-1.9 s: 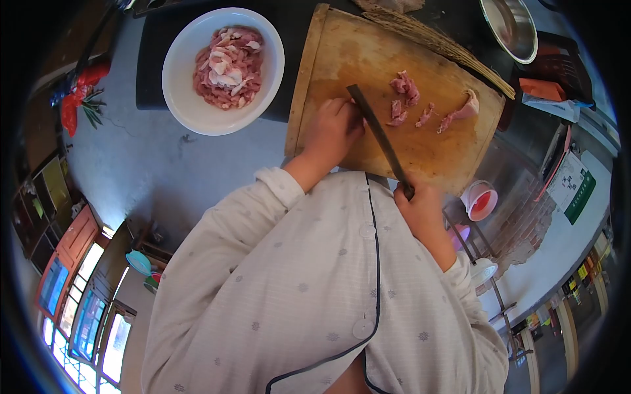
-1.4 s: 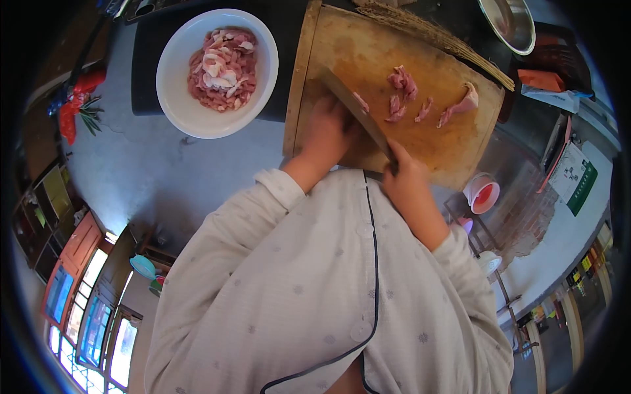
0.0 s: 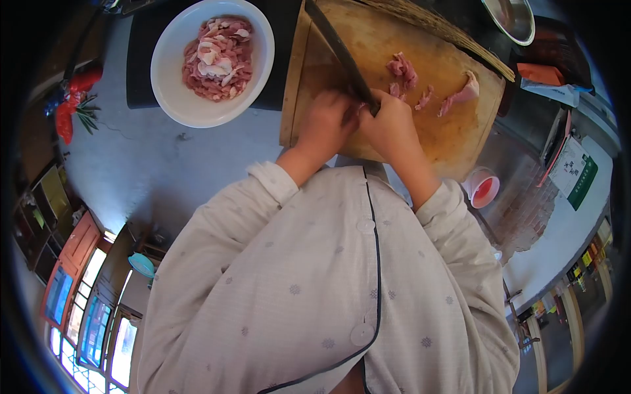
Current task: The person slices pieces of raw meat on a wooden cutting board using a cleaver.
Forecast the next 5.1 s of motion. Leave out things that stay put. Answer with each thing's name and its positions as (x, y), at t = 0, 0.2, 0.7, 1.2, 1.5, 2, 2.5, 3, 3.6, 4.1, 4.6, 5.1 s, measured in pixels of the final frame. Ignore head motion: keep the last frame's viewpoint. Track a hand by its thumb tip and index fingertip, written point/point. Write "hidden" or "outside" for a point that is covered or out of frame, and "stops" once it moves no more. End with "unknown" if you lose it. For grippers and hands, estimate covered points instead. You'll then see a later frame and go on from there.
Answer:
cleaver: (342, 54) (399, 71) (415, 76) (391, 117) (396, 125) (374, 79) (373, 86) (372, 74) (383, 106) (411, 83) (386, 123) (382, 122)
chunk of raw pork: (351, 108) (350, 106) (369, 91) (369, 95) (369, 91) (365, 90) (363, 90) (364, 95) (363, 93) (371, 101) (367, 103) (365, 105)
left hand: (355, 114)/(355, 106) (351, 114)/(347, 104) (368, 108)/(362, 91) (367, 110)/(376, 99) (368, 107)/(376, 92) (365, 107)/(373, 97) (366, 106)/(371, 97) (364, 107)/(369, 98) (364, 106)/(368, 99) (368, 107)/(370, 98) (362, 102)/(367, 95) (360, 101)/(363, 95)
right hand: (366, 107)/(365, 95) (404, 118)/(404, 114) (416, 124)/(414, 118) (413, 173)/(412, 153) (417, 184)/(415, 166) (394, 139)/(392, 121) (391, 140)/(389, 129) (386, 126)/(385, 112) (390, 156)/(390, 141) (415, 141)/(413, 126) (400, 181)/(401, 163) (389, 174)/(393, 161)

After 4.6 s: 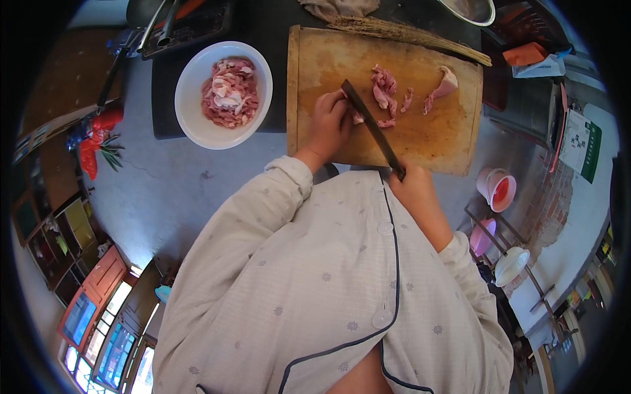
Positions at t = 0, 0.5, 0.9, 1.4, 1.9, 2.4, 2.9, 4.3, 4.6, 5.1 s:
cleaver: (373, 126) (370, 126) (369, 120) (366, 118) (359, 78) (356, 96) (371, 112) (342, 98) (362, 116) (409, 123)
chunk of raw pork: (353, 111) (352, 114) (351, 115) (351, 117) (350, 107) (348, 106) (332, 101) (333, 99) (338, 106) (316, 118)
left hand: (349, 112)/(351, 104) (347, 111)/(348, 105) (346, 109)/(346, 101) (346, 110)/(347, 101) (349, 114)/(350, 105) (349, 117)/(351, 107) (329, 116)/(331, 105) (340, 134)/(341, 129) (331, 108)/(328, 103) (368, 103)/(364, 99)
right hand: (394, 174)/(394, 160) (383, 170)/(387, 159) (384, 165)/(384, 154) (378, 155)/(379, 145) (371, 122)/(371, 114) (374, 135)/(374, 125) (386, 157)/(386, 144) (367, 137)/(368, 128) (383, 155)/(384, 155) (410, 169)/(407, 167)

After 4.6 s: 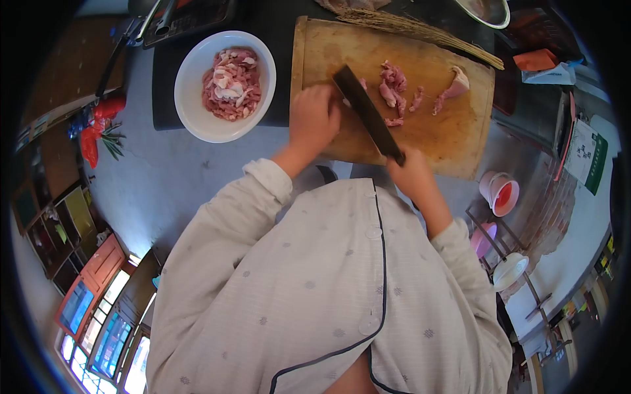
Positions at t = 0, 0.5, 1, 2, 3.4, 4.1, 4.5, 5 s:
cleaver: (369, 113) (418, 124) (413, 117) (372, 105) (426, 88) (405, 102) (388, 117) (354, 65)
chunk of raw pork: (344, 101) (321, 113) hidden hidden hidden (365, 98) (365, 102) (365, 105)
left hand: (337, 104)/(334, 99) (376, 101)/(372, 96) (367, 91)/(361, 91) (354, 99)/(361, 89) (396, 81)/(389, 73) (360, 97)/(360, 91) (357, 101)/(361, 94) (359, 108)/(365, 102)
right hand: (389, 156)/(390, 155) (416, 172)/(414, 169) (415, 167)/(414, 159) (381, 154)/(380, 142) (423, 133)/(422, 137) (408, 148)/(406, 143) (408, 167)/(408, 153) (379, 107)/(378, 100)

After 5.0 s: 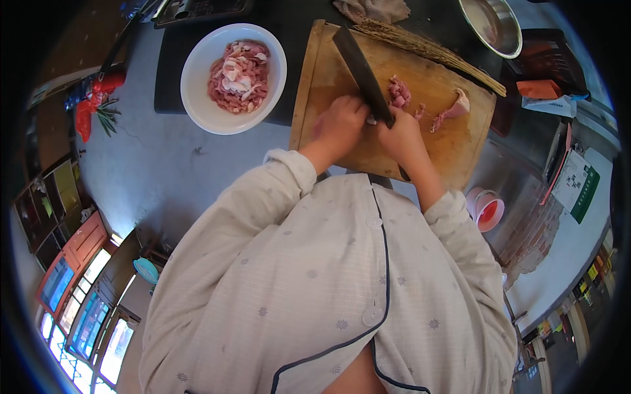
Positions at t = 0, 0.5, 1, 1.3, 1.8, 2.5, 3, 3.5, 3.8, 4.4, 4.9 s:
cleaver: (364, 77) (379, 106) (391, 123) (362, 80) (410, 98) (391, 113) (388, 116) (388, 116) (385, 121) (353, 81) (355, 88)
chunk of raw pork: (368, 115) (330, 129) (320, 124) (325, 125) (334, 126) (347, 128) (348, 124) (353, 106) (357, 106) (353, 101) (350, 101)
strip of fatty pork: hidden (368, 113) (374, 114) (378, 98) (386, 80) (392, 69) stops
left hand: (362, 117)/(369, 113) (324, 125)/(330, 114) (365, 124)/(370, 115) (358, 128)/(362, 123) (374, 101)/(381, 90) (341, 128)/(348, 117) (343, 148)/(347, 131) (344, 126)/(353, 115) (348, 121)/(357, 111) (352, 119)/(355, 110) (350, 116)/(353, 105)
right hand: (382, 121)/(382, 113) (397, 154)/(398, 142) (404, 171)/(405, 161) (377, 123)/(378, 116) (415, 149)/(412, 140) (399, 159)/(400, 150) (394, 160)/(395, 152) (393, 160)/(394, 151) (393, 170)/(393, 157) (369, 126)/(370, 115) (374, 131)/(376, 123)

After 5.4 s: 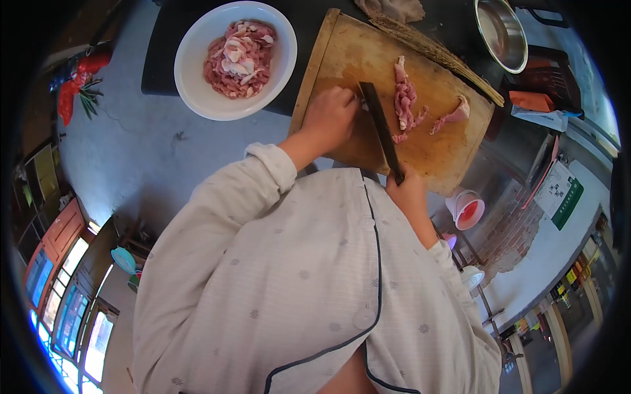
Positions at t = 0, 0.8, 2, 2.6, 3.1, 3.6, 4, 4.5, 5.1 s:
cleaver: (382, 129) (385, 111) (356, 84) (352, 73) (400, 98) (368, 94) (374, 122) (403, 69) (373, 118)
chunk of raw pork: (360, 102) (366, 118) (352, 122) (351, 123) (364, 105) (357, 101) stops
left hand: (351, 115)/(355, 108) (359, 126)/(362, 117) (344, 133)/(353, 122) (350, 140)/(357, 132) (365, 117)/(370, 115) (360, 121)/(366, 108) (360, 118)/(367, 105) (364, 115)/(368, 113) (353, 117)/(362, 109)
right hand: (392, 175)/(393, 165) (393, 156)/(394, 149) (361, 130)/(365, 129) (362, 121)/(360, 115) (409, 148)/(406, 137) (384, 146)/(384, 128) (386, 171)/(387, 158) (407, 115)/(404, 110) (389, 166)/(388, 151)

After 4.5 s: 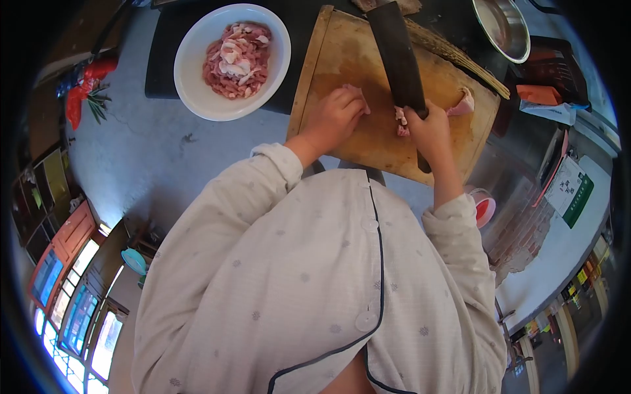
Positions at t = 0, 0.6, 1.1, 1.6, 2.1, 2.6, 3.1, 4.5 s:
cleaver: (399, 61) (372, 113) (369, 114) (393, 62) (382, 113) (373, 118) (354, 87) (391, 78)
left hand: (362, 110)/(366, 108) (352, 113)/(361, 105) (354, 112)/(363, 105) (354, 111)/(358, 107) (349, 110)/(354, 101) (345, 109)/(348, 102) (342, 110)/(348, 103) (354, 109)/(352, 101)
right hand: (406, 109)/(404, 103) (390, 162)/(389, 147) (386, 165)/(387, 149) (402, 112)/(401, 105) (398, 162)/(398, 147) (395, 169)/(395, 158) (377, 132)/(377, 123) (393, 126)/(392, 125)

